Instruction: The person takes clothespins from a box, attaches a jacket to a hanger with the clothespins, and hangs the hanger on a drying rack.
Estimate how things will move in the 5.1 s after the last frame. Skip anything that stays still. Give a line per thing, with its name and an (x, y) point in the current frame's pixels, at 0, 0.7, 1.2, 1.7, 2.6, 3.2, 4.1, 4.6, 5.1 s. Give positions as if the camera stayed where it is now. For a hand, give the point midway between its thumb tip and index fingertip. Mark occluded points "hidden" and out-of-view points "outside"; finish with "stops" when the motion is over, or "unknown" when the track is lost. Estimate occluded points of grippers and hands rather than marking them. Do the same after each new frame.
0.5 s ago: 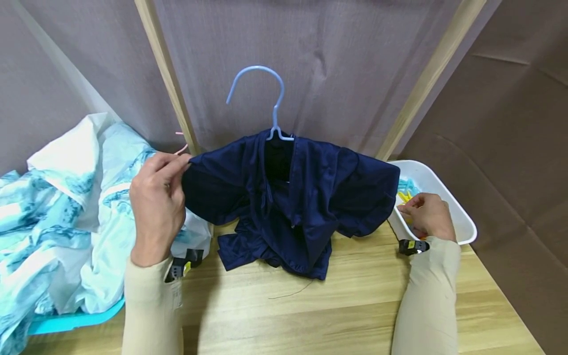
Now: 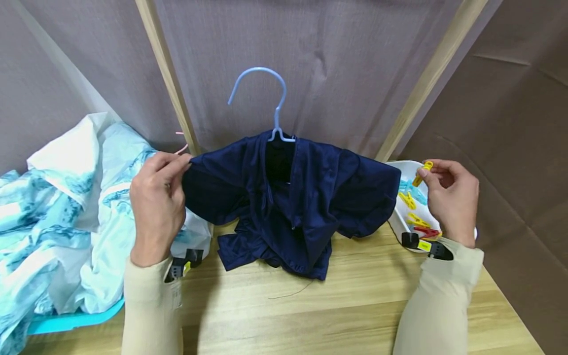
navy blue jacket: (289, 200) (289, 200) (289, 200) (290, 198) (289, 196) (289, 196) (289, 197) (288, 196) (301, 201)
blue hanger: (277, 122) (278, 123) (277, 122) (286, 120) (284, 116) (286, 117) (287, 117) (289, 118) (295, 116)
yellow clothespin: (422, 173) (398, 158) (384, 156) (394, 153) (386, 148) (386, 148) (386, 147) (388, 147) (390, 149)
yellow clothespin: (417, 221) (417, 221) (417, 221) (417, 221) (417, 221) (408, 217) (422, 183) (352, 188) (214, 154)
right hand: (433, 166) (415, 147) (392, 154) (398, 164) (419, 183) (411, 220) (428, 175) (364, 186) (219, 149)

